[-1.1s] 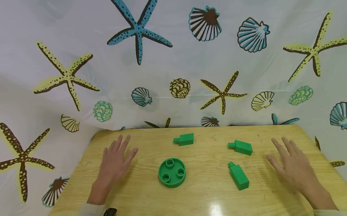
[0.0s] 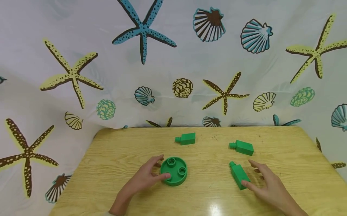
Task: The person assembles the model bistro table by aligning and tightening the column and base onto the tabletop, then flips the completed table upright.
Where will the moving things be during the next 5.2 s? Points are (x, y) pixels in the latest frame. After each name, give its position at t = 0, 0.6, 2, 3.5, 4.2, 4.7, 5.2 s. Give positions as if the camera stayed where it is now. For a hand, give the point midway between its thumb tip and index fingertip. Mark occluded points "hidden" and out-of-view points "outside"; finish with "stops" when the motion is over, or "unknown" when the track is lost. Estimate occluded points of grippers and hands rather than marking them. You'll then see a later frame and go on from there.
round green tabletop with three sockets: (173, 171) (177, 171) (193, 172) (191, 169) stops
green rectangular threaded leg: (240, 176) (240, 175) (225, 153) (204, 165) (203, 166) (202, 168) (200, 168)
left hand: (159, 158) (167, 164) (181, 163) (179, 161) stops
right hand: (229, 163) (222, 169) (213, 145) (191, 156) stops

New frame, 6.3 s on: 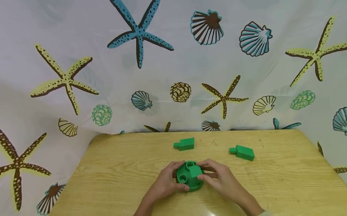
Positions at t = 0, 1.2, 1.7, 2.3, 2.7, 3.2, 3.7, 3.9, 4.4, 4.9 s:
green rectangular threaded leg: (195, 174) (200, 169) (201, 171) (202, 174) (202, 175) (202, 175) (198, 175) stops
left hand: (178, 166) (177, 166) (177, 166) (177, 167) (177, 167) (177, 167) (175, 166) (174, 166) (189, 165) (192, 167)
right hand: (186, 165) (191, 160) (191, 160) (192, 165) (190, 166) (189, 167) (187, 167) (187, 166) (192, 144) (179, 138)

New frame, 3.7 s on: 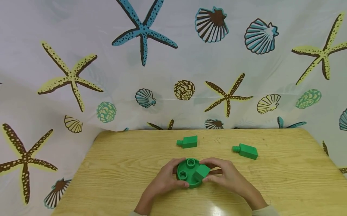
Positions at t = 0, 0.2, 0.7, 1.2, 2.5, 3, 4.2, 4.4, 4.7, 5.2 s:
round green tabletop with three sockets: (191, 173) (191, 173) (191, 174) (191, 170) (195, 166) (194, 169) (197, 168) stops
green rectangular threaded leg: (201, 173) (201, 173) (201, 172) (201, 172) (187, 168) (183, 167) (186, 164) stops
green rectangular threaded leg: (189, 142) (189, 142) (189, 142) (189, 142) (207, 146) (215, 149) (213, 160) (212, 160) (211, 161) (209, 163)
left hand: (178, 163) (177, 163) (192, 163) (195, 165) (182, 163) (179, 157) (181, 155) stops
right hand: (190, 164) (190, 164) (195, 142) (182, 136) (195, 140) (203, 146) (201, 150) (200, 151) (197, 153) (198, 153)

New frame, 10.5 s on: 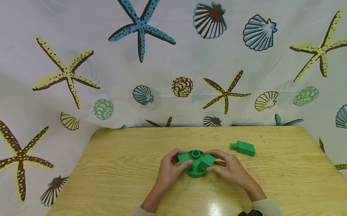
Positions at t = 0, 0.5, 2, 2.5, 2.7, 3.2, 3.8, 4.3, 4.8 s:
round green tabletop with three sockets: (196, 164) (196, 164) (202, 160) (200, 159) (199, 158) (199, 160) stops
green rectangular threaded leg: (185, 160) (185, 160) (191, 145) (192, 143) (193, 141) (197, 143) stops
green rectangular threaded leg: (206, 163) (206, 163) (199, 163) (195, 161) (191, 158) stops
green rectangular threaded leg: (245, 148) (245, 148) (244, 148) (244, 146) (243, 146) (236, 145) (226, 146) (215, 152) (212, 154)
left hand: (180, 152) (180, 151) (194, 156) (190, 154) (185, 152) (181, 149) stops
right hand: (194, 155) (196, 154) (232, 143) (232, 141) (231, 140) (225, 137) (215, 139) (205, 142) (200, 146)

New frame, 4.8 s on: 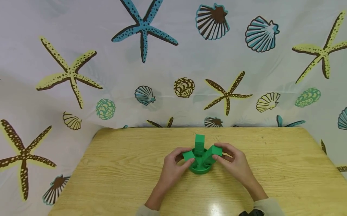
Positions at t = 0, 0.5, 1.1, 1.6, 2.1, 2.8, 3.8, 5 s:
green rectangular threaded leg: (213, 155) (212, 155) (212, 155) (211, 157) (212, 157) (211, 160) (206, 160) (205, 156)
right hand: (201, 146) (200, 147) (200, 147) (198, 150) (199, 149) (201, 150) (194, 152) (193, 147)

